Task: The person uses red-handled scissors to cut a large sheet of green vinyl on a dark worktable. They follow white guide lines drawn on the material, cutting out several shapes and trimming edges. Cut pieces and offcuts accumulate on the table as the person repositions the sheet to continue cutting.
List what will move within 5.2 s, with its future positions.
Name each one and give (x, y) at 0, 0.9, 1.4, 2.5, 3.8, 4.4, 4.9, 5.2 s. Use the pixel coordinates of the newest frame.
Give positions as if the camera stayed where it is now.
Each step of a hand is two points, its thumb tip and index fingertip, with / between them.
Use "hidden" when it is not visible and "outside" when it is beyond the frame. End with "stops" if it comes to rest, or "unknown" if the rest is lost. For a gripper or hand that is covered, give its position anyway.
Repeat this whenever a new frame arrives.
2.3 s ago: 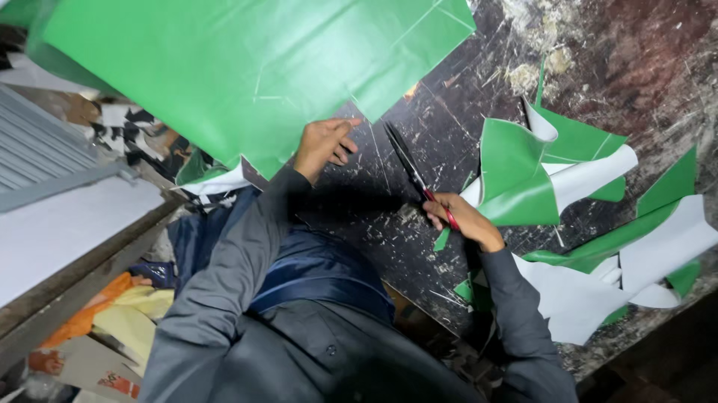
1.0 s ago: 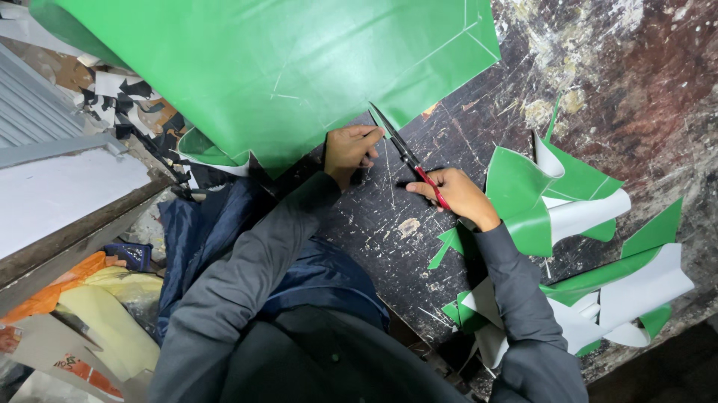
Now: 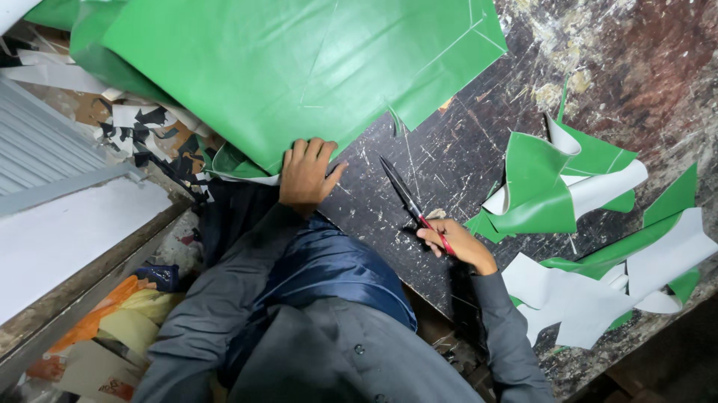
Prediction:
red-handled scissors: (416, 210) (376, 158) (361, 143) (348, 70) (255, 155) (183, 101) stops
large green vinyl sheet: (292, 65) (272, 39) (275, 32) (270, 14) outside outside stops
left hand: (345, 166)/(337, 146) (312, 135)/(316, 120) (308, 128)/(308, 118) (296, 113)/(302, 104) (177, 77)/(203, 45) (145, 70)/(153, 59) stops
right hand: (417, 229)/(427, 241) (379, 185)/(388, 186) (363, 169)/(372, 178) (362, 93)/(380, 85) (241, 177)/(244, 191) (146, 110)/(153, 130) stops

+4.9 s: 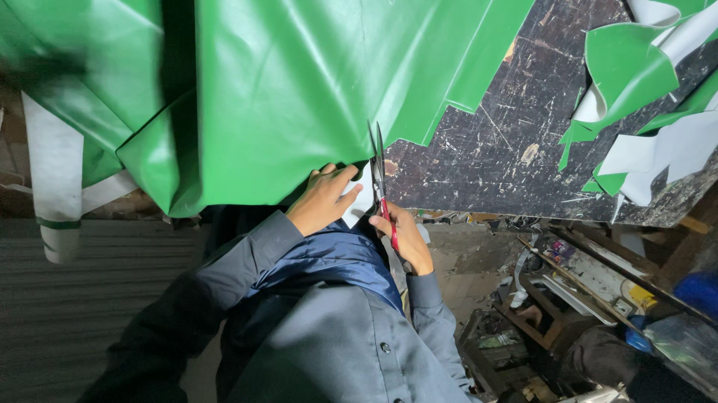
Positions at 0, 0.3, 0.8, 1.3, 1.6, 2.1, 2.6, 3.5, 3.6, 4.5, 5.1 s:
red-handled scissors: (381, 188) (378, 185) (377, 168) (374, 134) (371, 110) (366, 52) (359, 7) (452, 185) (441, 172) outside outside
large green vinyl sheet: (252, 90) (254, 89) (249, 76) (245, 56) (244, 40) (232, 16) (223, 2) (275, 43) (270, 41) outside outside
left hand: (360, 191)/(356, 176) (359, 191)/(354, 178) (356, 189)/(350, 178) (353, 188)/(345, 178) (350, 187)/(344, 176) (344, 180)/(340, 171) (342, 179)/(339, 168) (385, 199)/(385, 183) (375, 203)/(378, 193) (316, 187)/(315, 183) (305, 187)/(307, 184)
right hand: (369, 216)/(376, 221) (366, 214)/(374, 223) (365, 197)/(370, 211) (368, 162)/(371, 185) (362, 140)/(367, 165) (355, 83)/(360, 111) (344, 35)/(355, 80) (449, 208)/(446, 223) (439, 196)/(431, 202) outside/(321, 41) outside/(305, 35)

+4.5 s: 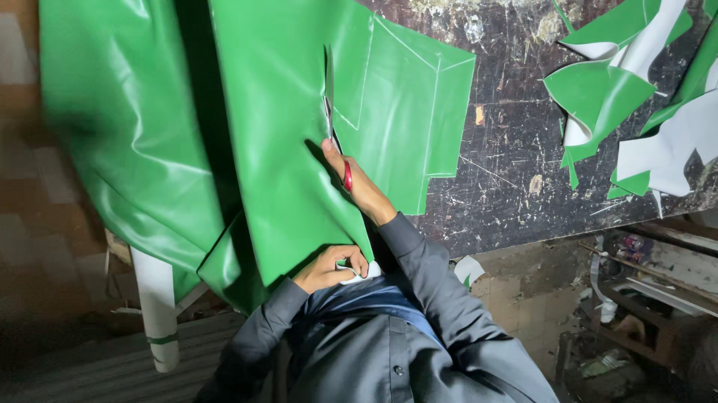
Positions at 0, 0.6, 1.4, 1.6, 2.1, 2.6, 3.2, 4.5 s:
red-handled scissors: (333, 129) (328, 132) (333, 103) (344, 88) (397, 118) (529, 150) (519, 254) (430, 215)
large green vinyl sheet: (230, 140) (221, 126) (217, 123) (217, 123) (228, 144) (226, 138) stops
green vinyl panel with guide lines: hidden hidden hidden hidden (449, 147) (502, 174) (497, 125) (457, 100)
left hand: (352, 276)/(351, 272) (344, 277)/(345, 274) (339, 281)/(339, 277) (340, 282)/(339, 279) (360, 284)/(356, 281) (432, 219)/(427, 198) (463, 165)/(487, 132) (408, 183)/(414, 169)
right hand: (317, 136)/(329, 172) (319, 134)/(317, 173) (321, 94)/(319, 144) (340, 80)/(320, 130) (395, 103)/(375, 145) (542, 145)/(501, 177) (528, 265)/(508, 283) (430, 235)/(428, 252)

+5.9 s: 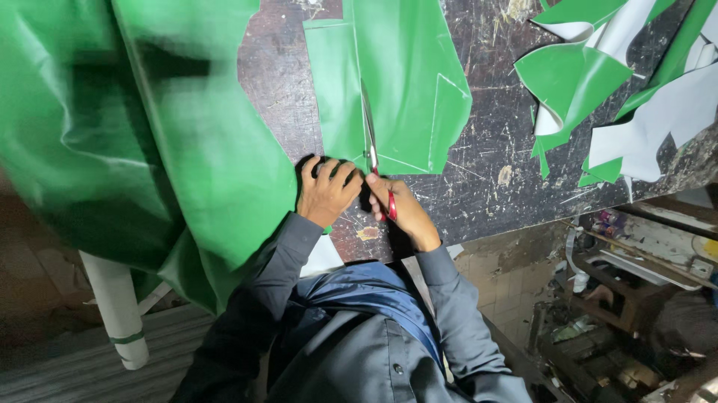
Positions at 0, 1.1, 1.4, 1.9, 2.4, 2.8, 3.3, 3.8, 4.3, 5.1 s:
red-handled scissors: (372, 157) (368, 80) (366, 74) (363, 47) (418, 174) (425, 262) (434, 279) (419, 301) (417, 287) (413, 271)
green vinyl panel with guide lines: (393, 90) (401, 78) (402, 73) (403, 69) (419, 158) stops
rectangular green vinyl strip: hidden (337, 98) (338, 97) (337, 100) (348, 132) (350, 233) (338, 251) (353, 227) stops
thin L-shaped green vinyl offcut: hidden hidden hidden hidden (330, 59) (367, 176) (398, 275) (401, 243) (450, 209) (450, 209)
left hand: (357, 183)/(357, 174) (358, 182)/(356, 176) (358, 180)/(356, 174) (362, 182)/(360, 174) (365, 208)/(371, 195) (300, 281)/(311, 276) (376, 277)/(385, 264) (386, 248)/(400, 233) (385, 246)/(402, 225) (391, 242)/(401, 226)
right hand: (369, 177)/(371, 203) (363, 98)/(370, 134) (353, 90)/(368, 128) (342, 53)/(360, 98) (420, 192)/(414, 218) (427, 281)/(427, 298) (435, 299)/(440, 312) (426, 321)/(424, 336) (419, 306)/(416, 322) (403, 291)/(410, 304)

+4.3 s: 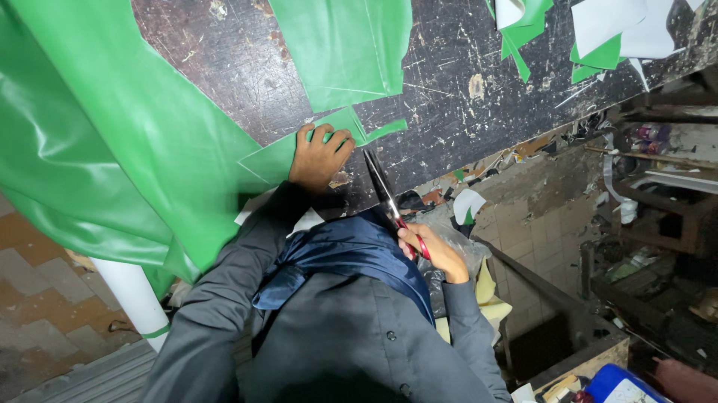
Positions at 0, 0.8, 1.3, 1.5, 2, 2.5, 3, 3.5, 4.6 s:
red-handled scissors: (393, 208) (385, 193) (407, 202) (410, 199) (416, 213) (413, 227) (397, 213) (399, 217) (390, 207)
rectangular green vinyl strip: (301, 147) (301, 148) (305, 148) (313, 153) (352, 132) (329, 126) (331, 132) (324, 130) (329, 139)
left hand: (346, 170)/(354, 139) (349, 163)/(353, 140) (343, 168)/(358, 141) (348, 129)/(349, 111) (345, 163)/(362, 146) (345, 167)/(358, 147) (368, 162)/(374, 145) (359, 160)/(370, 148) (377, 174)/(369, 167)
right hand: (397, 227)/(401, 246) (378, 215)/(391, 230) (401, 215)/(402, 230) (404, 216)/(402, 231) (414, 232)/(413, 246) (414, 246)/(417, 261) (395, 231)/(400, 250) (398, 237)/(402, 258) (384, 224)/(375, 218)

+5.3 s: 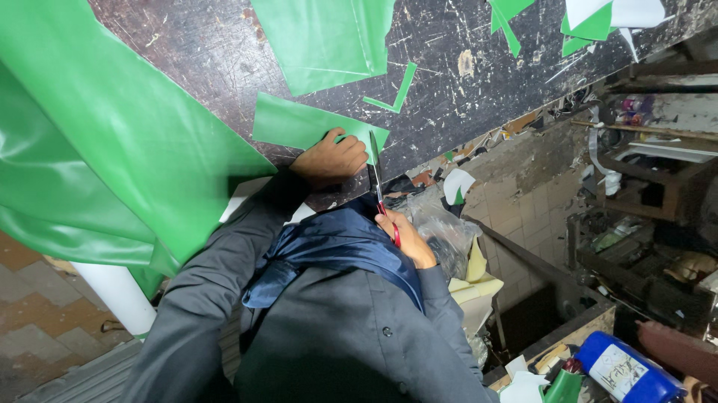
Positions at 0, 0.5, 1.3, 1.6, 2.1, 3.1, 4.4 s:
red-handled scissors: (379, 195) (377, 186) (409, 189) (421, 193) (422, 192) (424, 185) (338, 162)
green vinyl panel with guide lines: (326, 40) (326, 40) (326, 40) (326, 40) (326, 40) (305, 1) (272, 23)
rectangular green vinyl strip: (317, 127) (317, 127) (355, 130) (379, 126) (372, 125) (423, 83) (423, 83)
left hand: (368, 162)/(358, 156) (368, 163)/(359, 156) (444, 74)/(436, 62) (394, 146)/(399, 121) (387, 148)/(396, 123) (352, 93)/(353, 55) (309, 128)/(318, 116)
right hand: (369, 209)/(375, 223) (364, 200)/(370, 216) (404, 206)/(401, 228) (414, 205)/(410, 225) (408, 201)/(413, 219) (419, 203)/(416, 220) (324, 178)/(332, 198)

